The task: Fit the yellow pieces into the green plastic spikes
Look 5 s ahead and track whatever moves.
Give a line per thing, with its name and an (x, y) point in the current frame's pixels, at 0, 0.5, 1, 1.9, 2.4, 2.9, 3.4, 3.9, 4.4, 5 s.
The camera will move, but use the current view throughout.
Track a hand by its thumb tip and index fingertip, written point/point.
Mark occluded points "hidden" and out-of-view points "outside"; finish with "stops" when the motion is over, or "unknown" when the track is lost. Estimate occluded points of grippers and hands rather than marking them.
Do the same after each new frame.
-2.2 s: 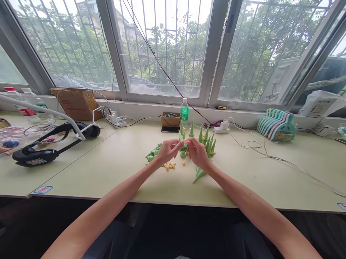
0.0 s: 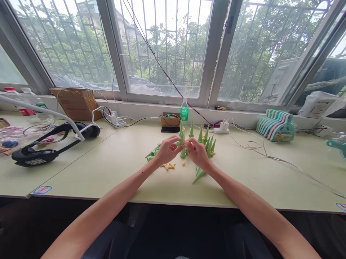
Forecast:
green plastic spike: (183, 139) (183, 140) (184, 138) (183, 137) (184, 139) (186, 141) (186, 145) stops
left hand: (186, 147)/(183, 145) (187, 148)/(185, 146) (187, 147)/(186, 144) (187, 147)/(184, 146) (187, 147)/(186, 145) (186, 147)/(188, 143) (182, 139)/(177, 153) (185, 144)/(180, 151) (185, 146)/(181, 150) (187, 151)/(185, 148)
right hand: (187, 142)/(186, 147) (188, 141)/(187, 146) (188, 140)/(187, 145) (188, 140)/(192, 149) (188, 141)/(191, 151) (189, 139)/(192, 150) (191, 139)/(193, 149) (190, 141)/(191, 149) (190, 140)/(191, 149) (190, 139)/(193, 150)

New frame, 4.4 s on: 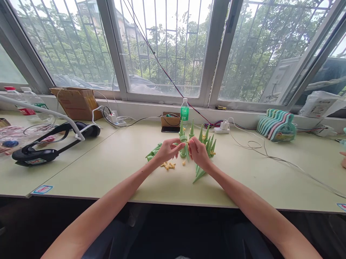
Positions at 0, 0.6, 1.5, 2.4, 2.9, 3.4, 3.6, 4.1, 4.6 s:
green plastic spike: (185, 146) (185, 145) (185, 148) (183, 138) (183, 138) (186, 145) (186, 144) (185, 144) (184, 141)
left hand: (186, 145)/(182, 150) (188, 150)/(185, 148) (188, 155)/(188, 145) (185, 144)/(183, 147) (187, 146)/(184, 146) (186, 149)/(189, 146) (186, 149)/(190, 147) (188, 150)/(188, 149) (187, 149)/(184, 153)

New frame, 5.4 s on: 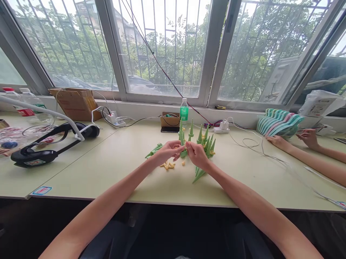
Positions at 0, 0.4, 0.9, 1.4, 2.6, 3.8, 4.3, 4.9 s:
left hand: (185, 147)/(183, 152) (187, 150)/(185, 150) (188, 150)/(185, 151) (187, 149)/(184, 152) (185, 142)/(185, 145) (185, 142)/(183, 150) (185, 145)/(182, 154) (185, 144)/(182, 153)
right hand: (187, 143)/(191, 152) (188, 141)/(192, 153) (188, 142)/(192, 153) (186, 143)/(191, 152) (186, 141)/(190, 150) (181, 148)/(189, 152) stops

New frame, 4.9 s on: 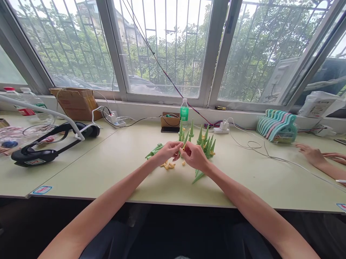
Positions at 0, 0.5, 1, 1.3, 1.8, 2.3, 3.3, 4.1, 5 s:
green plastic spike: (186, 140) (185, 138) (185, 138) (185, 138) (184, 138) (184, 138) (183, 145) (180, 151) (177, 154)
left hand: (185, 145)/(182, 154) (184, 142)/(180, 151) (183, 142)/(180, 150) (183, 143)/(180, 151) (184, 144)/(182, 152) (184, 143)/(182, 151) (182, 139)/(179, 141) (180, 155)/(177, 156) (182, 142)/(179, 144)
right hand: (181, 150)/(188, 153) (180, 149)/(188, 154) (180, 148)/(188, 153) (181, 149)/(187, 152) (181, 150)/(187, 153) (181, 149)/(188, 152) (183, 145)/(188, 152) (185, 144)/(190, 152) (182, 157)/(185, 162)

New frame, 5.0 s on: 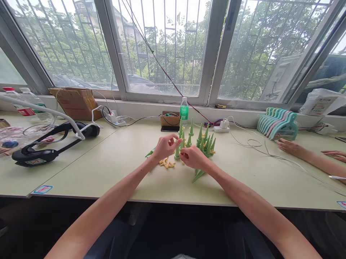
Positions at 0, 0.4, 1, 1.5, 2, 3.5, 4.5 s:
green plastic spike: (177, 153) (177, 154) (176, 154) (177, 154) (177, 153) (174, 140) (174, 140)
small yellow peg: (183, 163) (182, 160) (179, 154) (181, 147) (182, 145) (186, 141) (182, 144)
left hand: (182, 141)/(179, 143) (179, 137)/(176, 144) (177, 135)/(173, 143) (181, 140)/(172, 149) (177, 136)/(170, 146) (181, 138)/(178, 141) (180, 137)/(178, 140)
right hand: (182, 155)/(186, 161) (182, 162)/(184, 164) (180, 155)/(180, 157) (180, 150)/(180, 148) (183, 146)/(182, 147) (188, 141)/(186, 142) (185, 144)/(183, 146)

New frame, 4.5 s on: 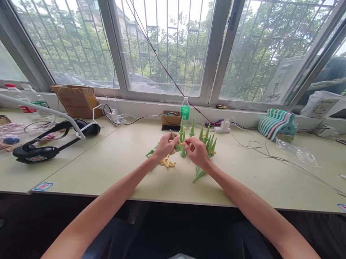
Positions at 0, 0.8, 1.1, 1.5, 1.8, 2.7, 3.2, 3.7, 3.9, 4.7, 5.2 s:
right hand: (185, 144)/(183, 145) (184, 145)/(181, 146) (183, 145)/(181, 147) (183, 145)/(180, 146) (184, 145)/(181, 147) (183, 143)/(185, 150) (182, 146)/(182, 146) (182, 147)/(184, 151) (181, 146)/(187, 153) (181, 146)/(184, 150) (182, 147)/(182, 148)

